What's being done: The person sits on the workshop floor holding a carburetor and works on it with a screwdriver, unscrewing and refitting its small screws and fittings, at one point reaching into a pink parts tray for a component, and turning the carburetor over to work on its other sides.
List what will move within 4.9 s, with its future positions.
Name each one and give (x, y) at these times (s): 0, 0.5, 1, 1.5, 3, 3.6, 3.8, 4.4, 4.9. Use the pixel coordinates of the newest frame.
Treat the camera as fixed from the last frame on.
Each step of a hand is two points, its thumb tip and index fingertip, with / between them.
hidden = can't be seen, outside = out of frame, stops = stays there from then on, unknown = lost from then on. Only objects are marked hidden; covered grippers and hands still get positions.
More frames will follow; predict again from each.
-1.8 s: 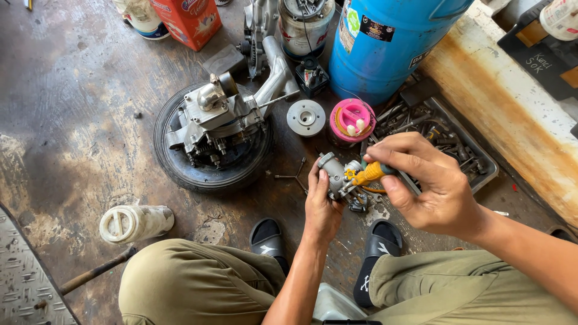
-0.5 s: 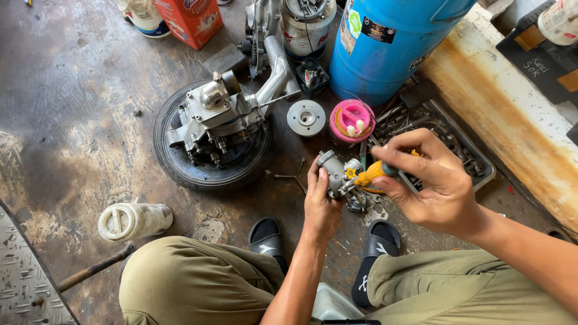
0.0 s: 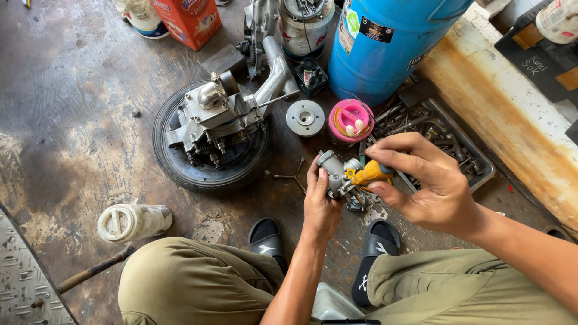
yellow-handled screwdriver: (370, 173) (367, 169) (364, 168) (367, 168) (370, 171) (369, 169) (370, 167) (399, 150) (361, 167)
left hand: (320, 171)/(323, 155) (322, 174)/(322, 156) (337, 181)/(318, 155) (338, 182)/(318, 155) (338, 182)/(318, 154) (338, 182)/(318, 155) (338, 183)/(318, 155) (324, 176)/(316, 152) (335, 173)/(312, 148)
right hand: (373, 189)/(371, 154) (380, 179)/(376, 146) (370, 183)/(372, 151) (376, 183)/(374, 146) (370, 182)/(372, 152) (371, 183)/(373, 151) (376, 181)/(377, 141) (399, 166)/(372, 167) (351, 186)/(351, 182)

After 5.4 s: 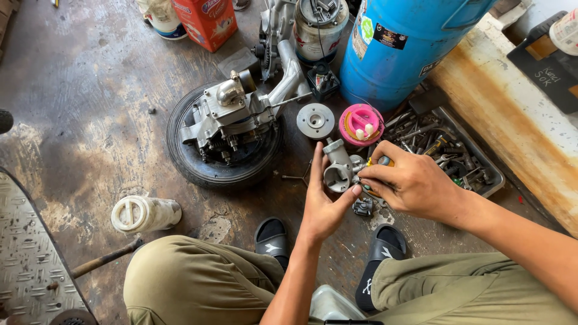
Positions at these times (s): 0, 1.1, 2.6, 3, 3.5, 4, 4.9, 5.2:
grey metal carburetor: (340, 169) (356, 160) (361, 163) stops
yellow-handled screwdriver: (383, 162) (395, 163) (397, 168) (398, 166) (395, 167) (395, 167) (389, 167) (389, 168)
left hand: (360, 191)/(319, 144) (372, 185)/(349, 144) (370, 190)/(358, 148) (371, 192)/(360, 149) (369, 191)/(360, 146) (368, 191)/(357, 145) (370, 193)/(363, 146) (365, 194)/(356, 144)
right hand: (368, 180)/(363, 177) (374, 181)/(371, 181) (376, 190)/(374, 178) (376, 189)/(377, 179) (376, 191)/(372, 181) (377, 190)/(371, 182) (373, 190)/(369, 186) (373, 190)/(365, 181)

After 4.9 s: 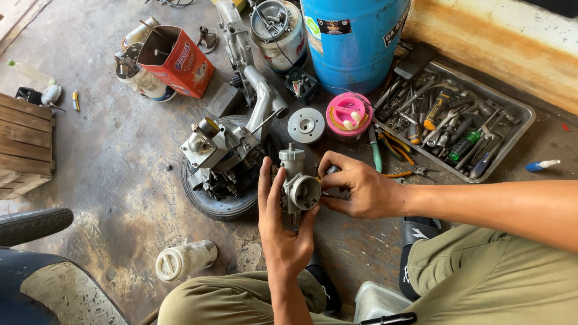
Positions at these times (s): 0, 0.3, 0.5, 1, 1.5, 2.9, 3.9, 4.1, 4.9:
grey metal carburetor: (299, 185) (297, 185) (294, 184) (293, 183) (296, 183) (285, 178) stops
left hand: (316, 207)/(284, 169) (313, 209)/(278, 169) (310, 211)/(276, 168) (311, 210)/(278, 169) (313, 209)/(280, 168) (303, 200)/(271, 170) stops
right hand: (326, 200)/(319, 197) (326, 200)/(312, 195) (326, 201)/(310, 196) (325, 200)/(313, 198) (326, 202)/(313, 196) (324, 197)/(312, 192) (323, 195)/(313, 187) (321, 195)/(312, 188) (325, 194)/(319, 185)

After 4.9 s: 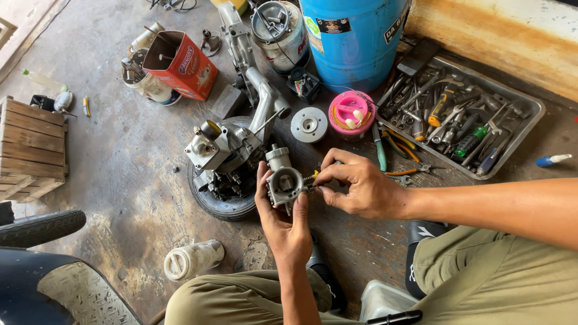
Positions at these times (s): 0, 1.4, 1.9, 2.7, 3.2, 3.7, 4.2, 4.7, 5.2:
grey metal carburetor: (284, 181) (297, 180) (298, 180) (297, 177) (292, 177) (292, 178) (297, 179) (295, 182) (290, 185)
yellow-handled screwdriver: (339, 166) (325, 167) (323, 170) (324, 167) (327, 165) (329, 176) (331, 189) (331, 197) (335, 189)
left hand: (303, 198)/(271, 172) (302, 190)/(303, 184) (305, 189)/(305, 184) (308, 191)/(306, 185) (302, 195)/(295, 178) (286, 195)/(276, 172) (280, 202)/(274, 166) (299, 201)/(276, 171) (293, 206)/(274, 178)
right hand: (325, 193)/(318, 185) (312, 179)/(316, 178) (308, 180)/(313, 178) (308, 183)/(306, 186) (312, 183)/(306, 185) (312, 185)/(304, 186) (312, 192)/(303, 193) (310, 198)/(299, 201) (313, 190)/(304, 190)

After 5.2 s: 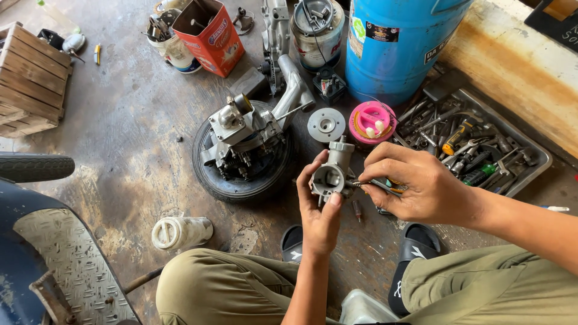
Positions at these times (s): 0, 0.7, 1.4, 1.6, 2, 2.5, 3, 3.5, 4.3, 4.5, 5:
grey metal carburetor: (333, 174) (335, 178) (322, 172) (320, 170) (308, 162) (320, 157) (330, 149) (333, 146) stops
yellow-handled screwdriver: (394, 188) (396, 187) (397, 178) (399, 171) hidden hidden hidden (403, 104) stops
small carburetor screw: (356, 184) (359, 185) (360, 179) (364, 174) hidden hidden hidden hidden hidden hidden hidden
left hand: (334, 195)/(316, 164) (358, 203)/(305, 161) (304, 179)/(306, 156) (297, 174)/(301, 150) (285, 162)/(289, 148) (301, 156)/(306, 148) (313, 146)/(319, 138) (318, 145)/(323, 136) stops
right hand: (367, 184)/(361, 182) (371, 185)/(364, 185) (370, 179)/(364, 177) (372, 172)/(365, 170) (382, 171)/(376, 163) (404, 128)/(406, 124) (374, 120)/(372, 116) (365, 118)/(365, 120) stops

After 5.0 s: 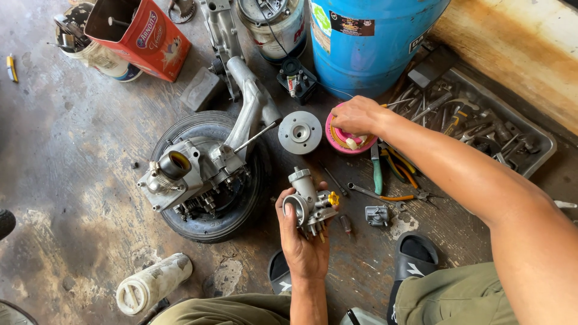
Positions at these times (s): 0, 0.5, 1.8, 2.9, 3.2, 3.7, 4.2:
grey metal carburetor: (307, 202) (306, 203) (319, 230) (335, 230) (334, 234) (325, 243) (324, 244)
yellow-handled screwdriver: (387, 106) (397, 102) (398, 249) (397, 261) (397, 264) (404, 257) (403, 254)
left hand: (287, 206)/(294, 187) (292, 209)/(286, 182) (295, 232)/(306, 198) (295, 218)/(328, 191) (298, 229)/(324, 195) (307, 248)/(316, 206) (305, 249)/(314, 208)
right hand: (342, 122)/(345, 125) (342, 116)/(346, 114) (373, 246)/(364, 252) (367, 266)/(355, 250) (368, 258)/(373, 255) (373, 250)/(376, 246) (370, 249)/(374, 250)

